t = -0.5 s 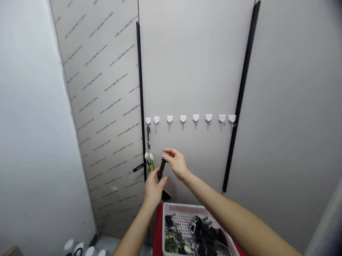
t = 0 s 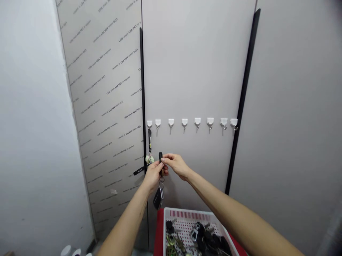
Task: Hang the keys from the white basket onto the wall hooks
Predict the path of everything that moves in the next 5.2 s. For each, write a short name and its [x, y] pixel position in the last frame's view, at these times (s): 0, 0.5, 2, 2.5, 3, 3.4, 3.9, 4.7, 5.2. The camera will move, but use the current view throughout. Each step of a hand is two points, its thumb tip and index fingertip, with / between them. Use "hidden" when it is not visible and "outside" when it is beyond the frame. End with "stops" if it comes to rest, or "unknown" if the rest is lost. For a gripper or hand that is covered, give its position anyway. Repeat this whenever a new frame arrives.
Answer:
black car key fob with leather strap: [160, 185] [156, 143] [159, 144] stops
splayed keys on silver clip: hidden hidden [193, 231] [190, 204] [175, 164] [170, 140] [170, 142] stops
right hand: [162, 159]/[162, 160] [158, 126]/[158, 128] [201, 230]/[197, 226] [193, 199]/[191, 200] [177, 156]/[177, 160] [171, 132]/[170, 136] [176, 144]/[174, 147] outside/[206, 255] [210, 231]/[211, 238]

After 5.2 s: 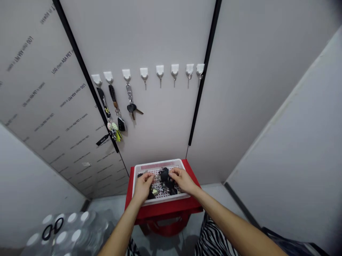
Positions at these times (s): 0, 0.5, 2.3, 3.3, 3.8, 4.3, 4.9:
black-headed keys on silver clip: [166, 176] [167, 176] hidden [147, 104] stops
black keys on large ring: hidden hidden hidden [162, 176] [157, 163] [155, 105] [161, 94]
left hand: [154, 177]/[156, 178] [154, 188]/[158, 187] [143, 124]/[144, 117] [157, 176]/[159, 175] [157, 156]/[159, 157] [150, 105]/[152, 98] [156, 115]/[158, 108]
right hand: [169, 173]/[171, 177] [173, 167]/[171, 167] unknown

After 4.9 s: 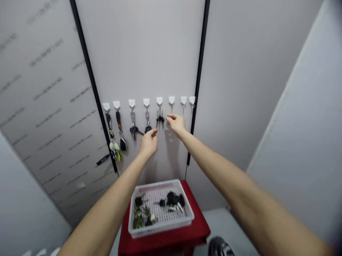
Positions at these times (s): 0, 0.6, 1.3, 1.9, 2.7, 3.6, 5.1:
small bunch of black keys: hidden [171, 199] [169, 188] [172, 124] [172, 117] stops
fanned bunch of black keys: hidden hidden [170, 204] [170, 204] [170, 204] [166, 208] [184, 116]
left hand: [156, 138]/[157, 131] [162, 208]/[164, 202] [165, 190]/[166, 184] [171, 133]/[171, 123] [163, 158]/[164, 151] [163, 205]/[164, 208] [179, 135]/[180, 130]
right hand: [166, 120]/[165, 119] [173, 199]/[172, 197] [171, 181]/[170, 185] [175, 116]/[174, 119] unknown

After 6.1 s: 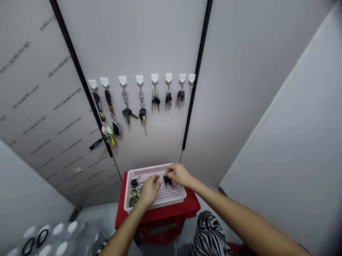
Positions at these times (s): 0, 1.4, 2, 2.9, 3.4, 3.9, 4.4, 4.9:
keychain with lime-green tag and black strap: [106, 130] [106, 130] [106, 130] [80, 103] [100, 128] [119, 153] [138, 177] [138, 177]
black car key fob with leather strap: [113, 117] [113, 117] [113, 117] [87, 95] [108, 125] [128, 154] [148, 182] [148, 182]
splayed keys on silver clip: [127, 110] [127, 110] [127, 110] [115, 81] [133, 126] [159, 180] [160, 177] [160, 177]
black-headed keys on silver clip: [143, 110] [143, 110] [143, 110] [143, 110] [143, 110] [143, 110] [143, 110] [145, 93]
black keys on large ring: [156, 100] [156, 100] [156, 100] [156, 100] [156, 100] [156, 100] [155, 98] [133, 95]
large black-headed keys on ring: [167, 179] [190, 98] stops
left hand: [159, 183]/[160, 177] [174, 129]/[174, 120] [131, 105]/[102, 76] [80, 86]/[81, 81] unknown
right hand: [168, 174]/[167, 176] [195, 98]/[194, 96] [134, 106]/[151, 72] [119, 74]/[117, 82] [129, 117]/[130, 124] [159, 173]/[157, 178] [153, 99]/[156, 94] [151, 89]/[149, 89]

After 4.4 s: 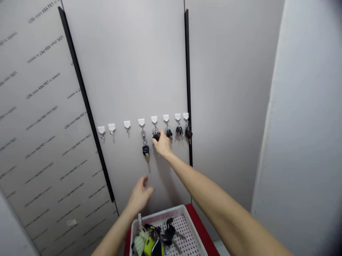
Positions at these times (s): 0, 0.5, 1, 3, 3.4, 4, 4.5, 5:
black-headed keys on silver clip: [145, 147] [146, 134] [156, 210] hidden hidden hidden hidden hidden
black keys on large ring: [156, 136] [136, 137] [152, 215] hidden hidden hidden hidden hidden
large black-headed keys on ring: [189, 133] [189, 133] [189, 133] [188, 133] [184, 131] [190, 117] [169, 225] hidden
left hand: [151, 188]/[148, 177] [137, 131]/[139, 133] [156, 200]/[158, 200] unknown
right hand: [154, 138]/[157, 133] [152, 133]/[151, 132] [171, 180]/[168, 175] [190, 137]/[194, 133] [185, 133]/[186, 133] [188, 108]/[186, 110] [165, 212]/[168, 217] [157, 152]/[156, 173]

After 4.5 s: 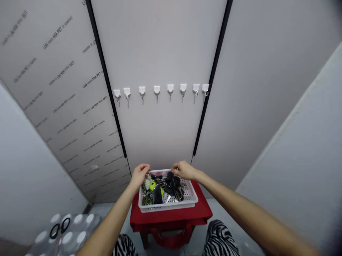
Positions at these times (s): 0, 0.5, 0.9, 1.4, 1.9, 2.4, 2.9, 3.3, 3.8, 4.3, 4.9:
keychain with lime-green tag and black strap: [151, 184] [151, 184] [150, 183] [154, 177] [158, 171] [152, 157] [120, 141] [115, 133] [121, 132] stops
left hand: [150, 163]/[150, 167] [150, 119]/[156, 139] [149, 174]/[150, 173] [153, 171]/[153, 174] [154, 163]/[155, 164] [150, 142]/[151, 146] [121, 119]/[123, 125] [114, 106]/[116, 112] [118, 110]/[122, 114] [117, 131]/[115, 125] [118, 105]/[118, 97]
right hand: [171, 167]/[172, 171] [173, 116]/[170, 134] [152, 174]/[155, 176] [161, 174]/[157, 174] [168, 161]/[166, 162] [151, 139]/[148, 136] [116, 114]/[120, 118] [115, 104]/[117, 105] [117, 107]/[115, 106] [146, 140]/[144, 140] [162, 162]/[159, 163]

